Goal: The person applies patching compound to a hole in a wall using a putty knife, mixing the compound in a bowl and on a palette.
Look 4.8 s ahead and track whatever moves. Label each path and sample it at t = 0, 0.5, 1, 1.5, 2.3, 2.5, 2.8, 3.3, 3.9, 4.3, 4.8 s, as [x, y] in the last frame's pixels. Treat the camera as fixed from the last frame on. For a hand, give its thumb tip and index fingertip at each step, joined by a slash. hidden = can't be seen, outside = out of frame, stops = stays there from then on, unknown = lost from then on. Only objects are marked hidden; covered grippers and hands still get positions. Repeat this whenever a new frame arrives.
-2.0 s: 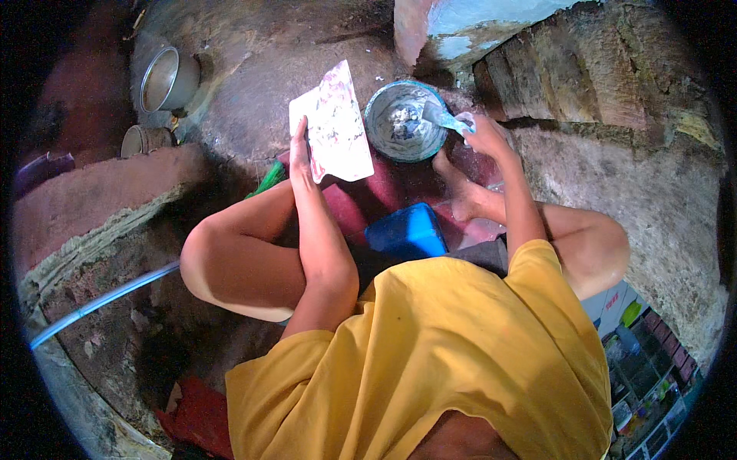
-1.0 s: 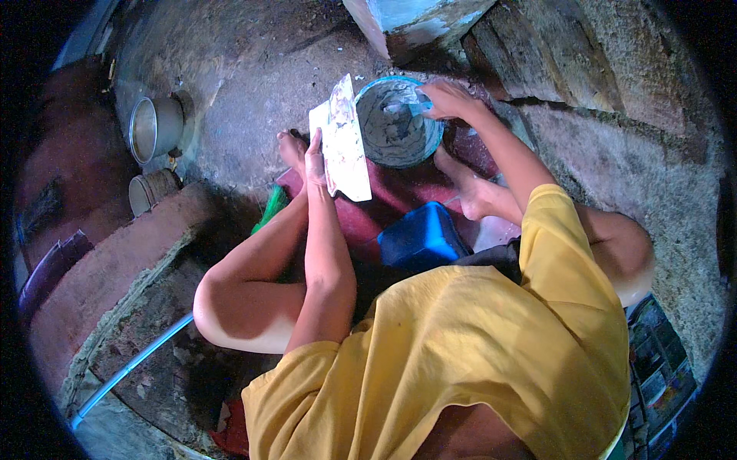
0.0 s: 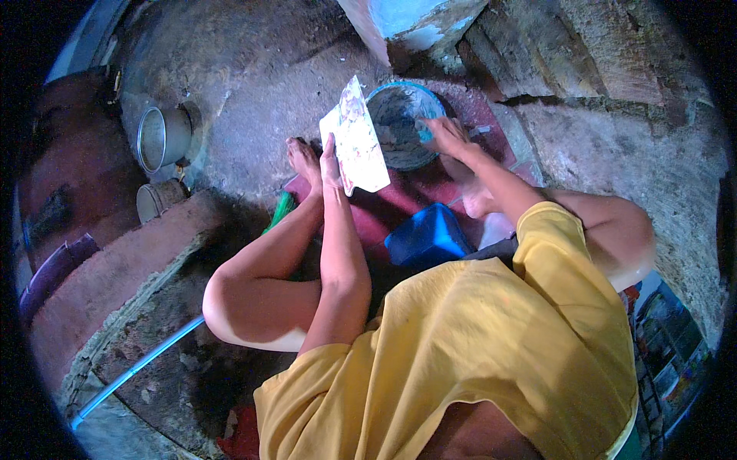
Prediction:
white palette board with compound: [356, 138] [336, 136] [346, 133] [337, 144] [305, 129] [322, 135] [351, 146] [350, 152] [355, 152] [350, 151] [347, 153]
blue putty knife: [423, 129] [436, 112] [393, 96] [393, 107] [438, 126] [448, 122] [429, 113] [401, 112] [403, 121] [398, 118] [403, 126]
left hand: [329, 135]/[345, 126] [301, 137]/[314, 126] [302, 118]/[323, 105] [278, 126]/[300, 105] [247, 134]/[265, 113] [279, 139]/[291, 127] [317, 145]/[327, 132] [320, 150]/[337, 138] [321, 150]/[340, 139] [321, 150]/[340, 139] [319, 152]/[334, 141]
right hand: [422, 137]/[417, 120] [446, 129]/[447, 115] [439, 130]/[426, 105] [448, 144]/[431, 120] [459, 154]/[453, 129] [467, 128]/[463, 119] [447, 109]/[440, 98] [424, 115]/[420, 111] [417, 126]/[413, 119] [410, 123]/[408, 116] [417, 128]/[413, 119]

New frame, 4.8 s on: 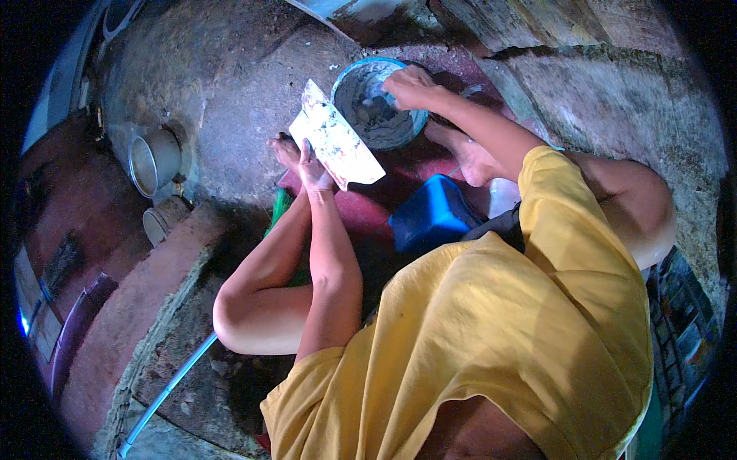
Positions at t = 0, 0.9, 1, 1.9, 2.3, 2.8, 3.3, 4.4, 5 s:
white palette board with compound: [334, 138] hidden hidden [279, 129] [254, 145] [270, 138] [346, 132] [351, 126] [350, 124]
blue putty knife: [387, 99] [383, 104] [385, 106] [350, 87] [342, 118] [431, 77] [389, 70] [419, 88] [411, 61]
right hand: [402, 99]/[396, 90] [392, 109]/[382, 96] [394, 116]/[381, 100] [410, 109]/[390, 81] [411, 135]/[374, 124] [462, 80]/[442, 63] [401, 61]/[404, 62] [447, 78]/[429, 77] [441, 63]/[413, 56]

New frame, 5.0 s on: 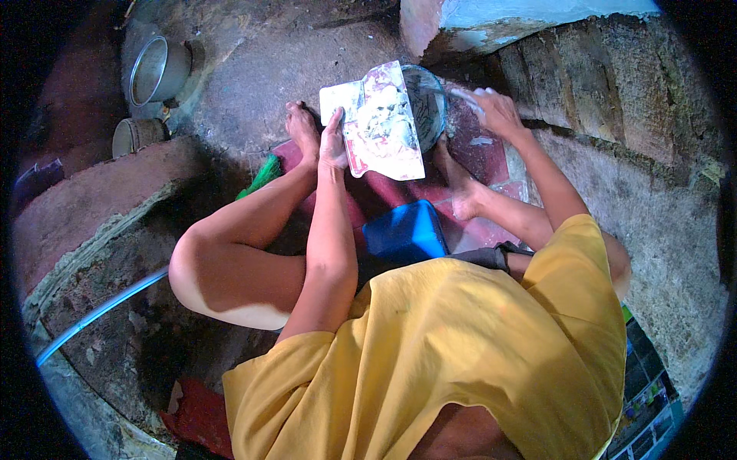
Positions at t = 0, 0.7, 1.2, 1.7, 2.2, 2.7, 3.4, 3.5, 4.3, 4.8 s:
white palette board with compound: [377, 122] [378, 126] [363, 133] [362, 141] [355, 142] [357, 142] [354, 146] [349, 147] [368, 108] [375, 124]
blue putty knife: [454, 94] [454, 98] [444, 116] [431, 127] [418, 124] [400, 109] [404, 107] [421, 109] [472, 146] [497, 173]
left hand: [338, 111]/[355, 104] [335, 120]/[357, 113] [324, 127]/[342, 117] [326, 134]/[344, 125] [324, 138]/[343, 128] [326, 137]/[347, 129] [322, 142]/[341, 132] [318, 142]/[337, 131] [323, 106]/[340, 93] [315, 119]/[346, 97]
right hand: [476, 107]/[459, 91] [469, 110]/[454, 93] [462, 127]/[449, 112] [451, 131]/[446, 122] [430, 137]/[424, 124] [412, 118]/[409, 105] [415, 119]/[410, 105] [430, 116]/[426, 102] [491, 180]/[490, 154] [528, 206]/[527, 191]

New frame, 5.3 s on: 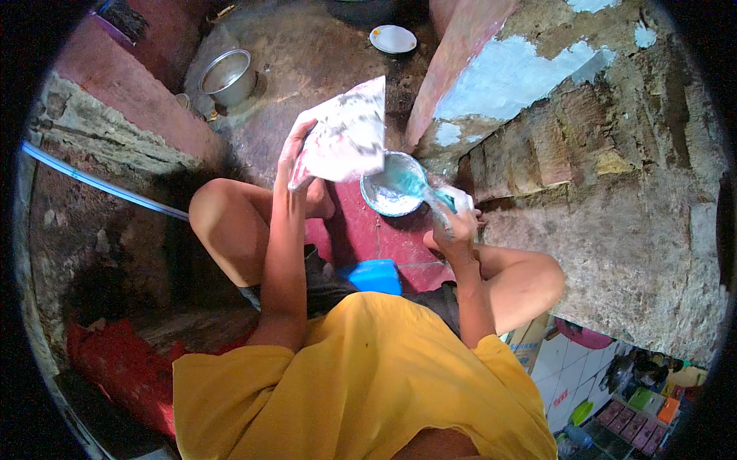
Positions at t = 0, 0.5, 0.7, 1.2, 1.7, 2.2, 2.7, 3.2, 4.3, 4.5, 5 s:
white palette board with compound: [346, 133] [331, 148] [341, 166] [352, 169] [357, 176] [361, 179] [360, 182] [358, 186] stops
blue putty knife: [424, 191] [425, 196] [427, 193] [424, 182] [420, 171] [423, 175] [426, 174] [422, 196] [419, 188] [407, 199] [408, 196]
left hand: [309, 119]/[327, 115] [306, 130]/[318, 130] [325, 143]/[333, 148] [336, 149]/[344, 150] [331, 158]/[337, 157] [341, 160]/[353, 160] [339, 164]/[352, 164] [339, 170]/[352, 172] [337, 174]/[354, 175] stops
right hand: [439, 210]/[437, 196] [433, 205]/[439, 200] [421, 208]/[430, 205] [423, 188]/[429, 177] [433, 173]/[419, 170] [448, 182]/[428, 170] [447, 181]/[432, 175] [424, 203]/[426, 193] [422, 206]/[425, 195] [411, 207]/[423, 183] [411, 208]/[421, 190]

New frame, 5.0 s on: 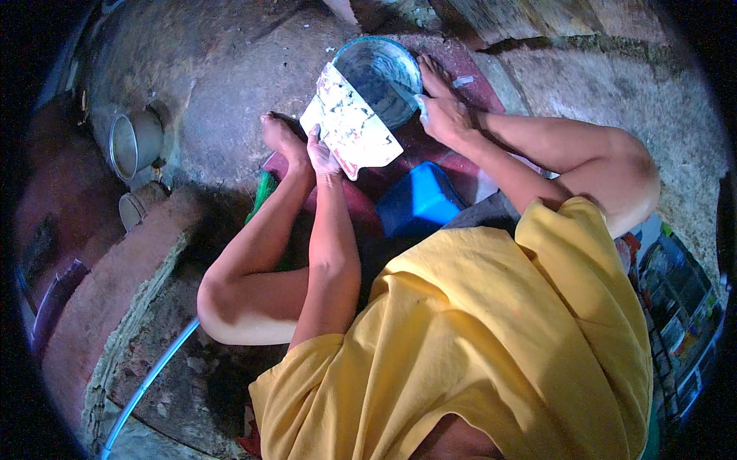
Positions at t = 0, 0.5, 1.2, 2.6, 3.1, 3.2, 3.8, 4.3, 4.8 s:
white palette board with compound: [348, 123] [342, 126] [343, 133] [342, 130] [331, 134] [332, 134] [339, 139] [341, 137] [331, 135]
blue putty knife: [411, 99] [391, 120] [401, 113] [400, 129] [402, 131] [401, 130] [392, 133] [393, 141] [397, 101]
left hand: [313, 130]/[330, 114] [313, 131]/[328, 113] [312, 139]/[329, 122] [318, 139]/[335, 120] [305, 143]/[319, 121] [307, 142]/[321, 121] [312, 145]/[326, 126] [321, 145]/[334, 125] [302, 150]/[315, 127]
right hand: [425, 112]/[421, 81] [409, 125]/[404, 118] [411, 127]/[411, 112] [404, 140]/[405, 138] [410, 146]/[409, 122] [408, 146]/[410, 125] [402, 149]/[404, 130] [399, 152]/[402, 138] [409, 112]/[407, 109]

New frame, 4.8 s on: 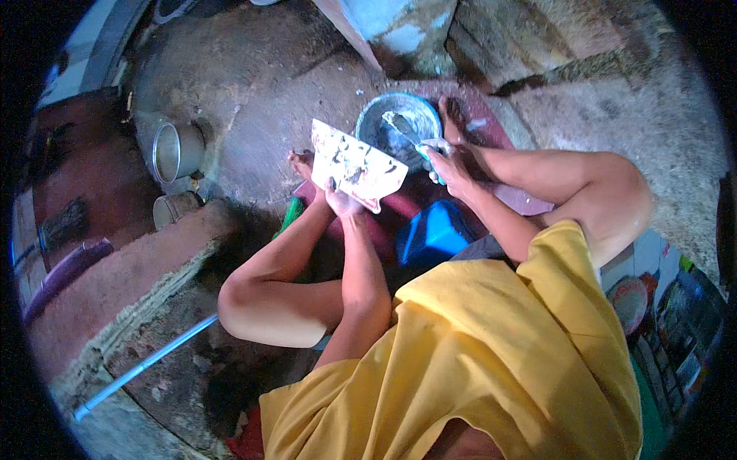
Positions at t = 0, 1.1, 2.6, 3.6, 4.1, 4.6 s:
white palette board with compound: [355, 167] [306, 193] [294, 136] [258, 146] [261, 141] [251, 150]
blue putty knife: [413, 138] [474, 196] [427, 85] [413, 158] [405, 141] [386, 147]
left hand: [327, 177]/[341, 158] [240, 219]/[259, 185] [227, 172]/[235, 147] [220, 190]/[227, 156] [223, 177]/[238, 142] [225, 188]/[234, 155]
right hand: [423, 149]/[423, 147] [485, 223]/[449, 169] [509, 133]/[478, 93] [464, 197]/[436, 152] [447, 183]/[424, 139] [445, 178]/[409, 141]

